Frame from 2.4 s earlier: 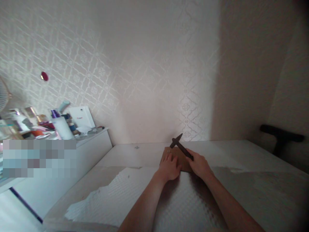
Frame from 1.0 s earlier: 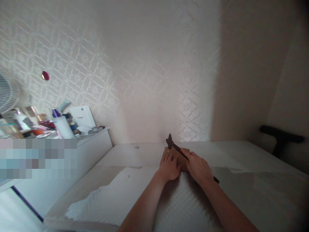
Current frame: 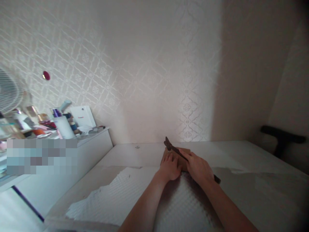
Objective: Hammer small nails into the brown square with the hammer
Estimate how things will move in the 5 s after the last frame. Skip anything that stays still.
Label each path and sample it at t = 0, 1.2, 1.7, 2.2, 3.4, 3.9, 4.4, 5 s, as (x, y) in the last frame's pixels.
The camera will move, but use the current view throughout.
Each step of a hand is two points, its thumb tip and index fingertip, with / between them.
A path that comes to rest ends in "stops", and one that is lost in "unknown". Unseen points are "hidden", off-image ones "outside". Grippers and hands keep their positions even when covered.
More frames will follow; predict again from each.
dark hammer: (184, 157) (186, 156) (187, 155) (187, 156) (190, 155) (190, 155) (190, 155) (189, 157)
left hand: (182, 166)/(179, 157) (182, 166)/(178, 158) (182, 166)/(178, 158) (182, 166)/(179, 158) (172, 153)/(172, 153) stops
right hand: (188, 160)/(180, 150) (188, 161)/(185, 152) (188, 161)/(186, 151) (188, 161)/(186, 152) (190, 159)/(188, 151) (189, 159)/(187, 151) (191, 160)/(188, 149) (191, 161)/(184, 150)

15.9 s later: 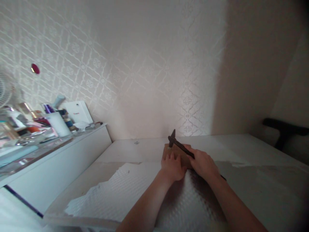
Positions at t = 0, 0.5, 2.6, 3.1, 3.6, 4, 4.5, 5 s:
dark hammer: (189, 152) (188, 152) (204, 149) (208, 156) (211, 162) stops
right hand: (190, 156)/(184, 145) (190, 156)/(184, 145) (207, 157)/(205, 150) (211, 159)/(210, 158) (179, 159)/(180, 153) (179, 163)/(178, 155) stops

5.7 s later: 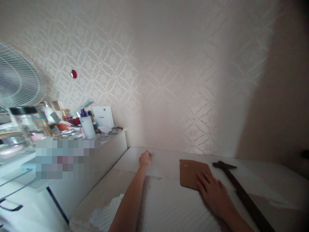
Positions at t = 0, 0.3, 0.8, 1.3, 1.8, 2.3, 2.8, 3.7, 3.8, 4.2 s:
brown square board: (196, 175) (196, 175) (196, 174) (196, 179) (196, 179) (198, 181) (201, 182) (209, 186) stops
small metal nail: (151, 154) (154, 157) (183, 160) (193, 170) (193, 171) (194, 173) stops
left hand: (150, 155)/(151, 156) (153, 157)/(154, 157) (175, 159)/(177, 155) (183, 165)/(184, 163) (182, 167)/(184, 167) (184, 168)/(185, 167) (184, 166)/(184, 166) (198, 188)/(178, 169) (198, 188)/(178, 168) (190, 176)/(177, 163)
right hand: (200, 185)/(198, 174) (199, 183)/(197, 174) (198, 181)/(196, 173) (197, 184)/(194, 175) (196, 185)/(192, 176) (196, 186)/(192, 177) (197, 185)/(193, 177) (216, 179)/(213, 170) (228, 184)/(230, 172) (236, 190)/(237, 177)

